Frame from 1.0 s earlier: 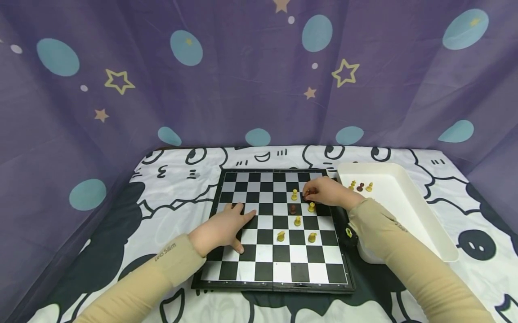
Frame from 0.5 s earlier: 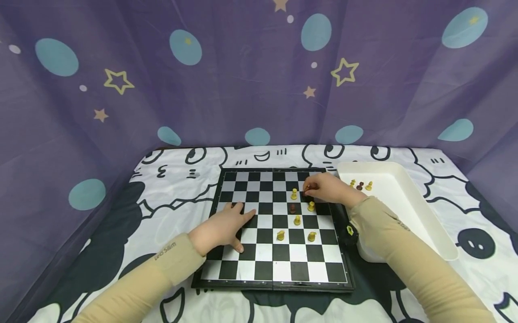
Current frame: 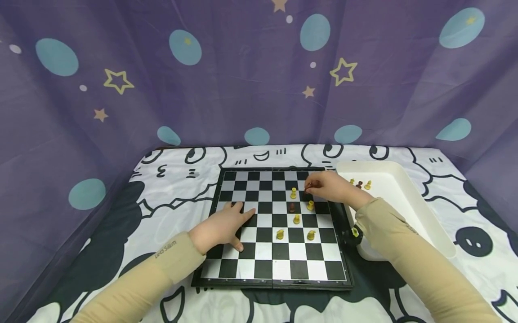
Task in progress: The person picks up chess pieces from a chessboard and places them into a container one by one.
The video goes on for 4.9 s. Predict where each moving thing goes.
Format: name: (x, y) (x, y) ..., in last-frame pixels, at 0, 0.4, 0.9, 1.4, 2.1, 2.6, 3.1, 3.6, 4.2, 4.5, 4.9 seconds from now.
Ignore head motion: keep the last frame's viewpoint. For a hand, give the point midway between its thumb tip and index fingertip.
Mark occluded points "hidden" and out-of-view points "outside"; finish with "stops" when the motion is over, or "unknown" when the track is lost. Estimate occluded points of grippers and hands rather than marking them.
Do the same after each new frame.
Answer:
dark brown chess pawn: (308, 189) (314, 190) (328, 187) (343, 181) (360, 189) (351, 192) stops
right hand: (300, 191) (306, 191) (321, 188) (337, 182) (353, 189) (344, 195) (343, 198) (344, 197) (347, 194) (345, 191) (337, 190)

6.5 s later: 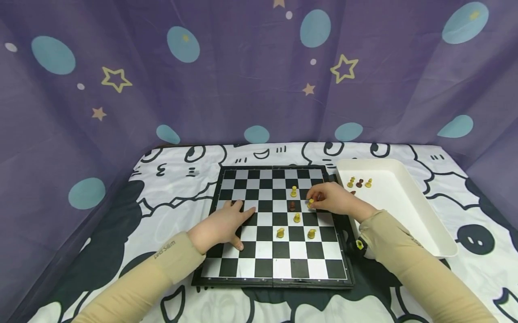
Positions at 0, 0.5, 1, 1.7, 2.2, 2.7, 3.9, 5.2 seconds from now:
yellow chess pawn: (311, 204) (310, 204) (310, 201) (312, 193) (316, 191) (327, 185) (361, 183) (361, 191)
right hand: (303, 204) (303, 204) (303, 202) (305, 195) (310, 193) (320, 187) (355, 185) (353, 194)

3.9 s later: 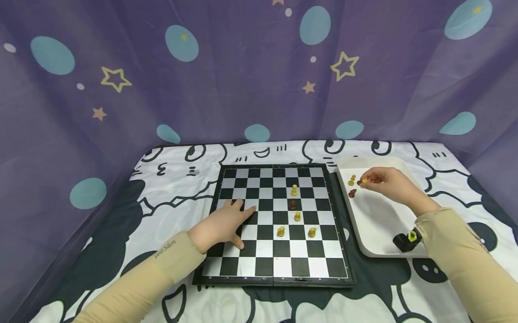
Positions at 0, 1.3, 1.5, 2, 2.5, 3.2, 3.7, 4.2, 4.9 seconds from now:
yellow chess pawn: (362, 181) (362, 190) stops
right hand: (355, 184) (354, 193) (355, 194) (355, 193) (359, 192) (360, 188) (353, 187) (336, 188) (313, 181)

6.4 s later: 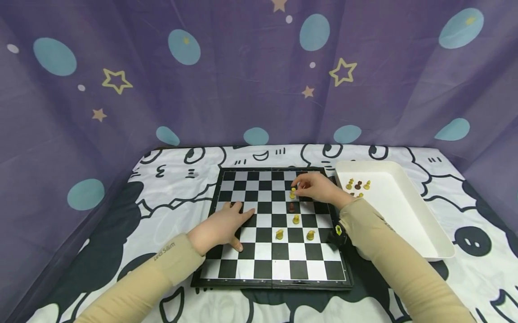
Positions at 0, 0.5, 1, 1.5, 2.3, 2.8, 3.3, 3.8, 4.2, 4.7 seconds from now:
tall yellow chess piece: (293, 193) (292, 193) (292, 194) (292, 193) (300, 192) (306, 194) (317, 190) (331, 177) (347, 171) (362, 175)
right hand: (287, 190) (285, 192) (285, 193) (285, 192) (292, 192) (299, 193) (310, 190) (325, 177) (340, 171) (355, 174)

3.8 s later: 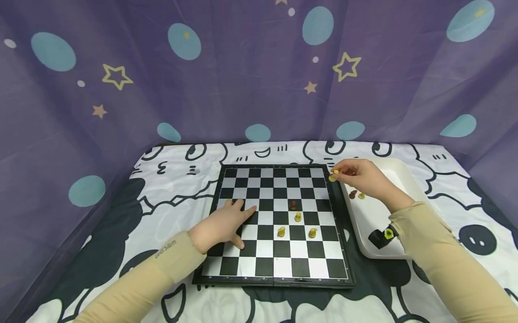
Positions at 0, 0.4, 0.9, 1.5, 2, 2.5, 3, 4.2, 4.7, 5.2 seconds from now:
tall yellow chess piece: (333, 175) (350, 169) (365, 173) (373, 183) (373, 189) (373, 191) stops
right hand: (327, 175) (343, 168) (358, 172) (368, 182) (367, 187) (367, 190) (366, 191) (366, 187) (361, 182) (344, 185)

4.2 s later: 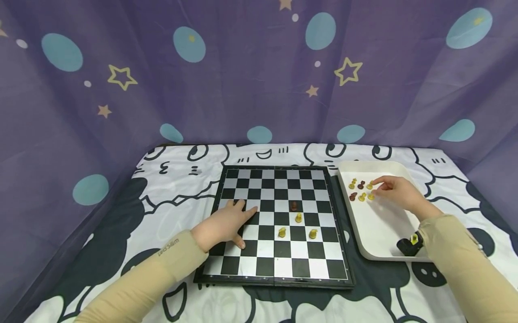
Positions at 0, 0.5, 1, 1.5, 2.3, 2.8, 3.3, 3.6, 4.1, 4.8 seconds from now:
right hand: (366, 189) (361, 184) (344, 187) (326, 197) (307, 218) (306, 227) stops

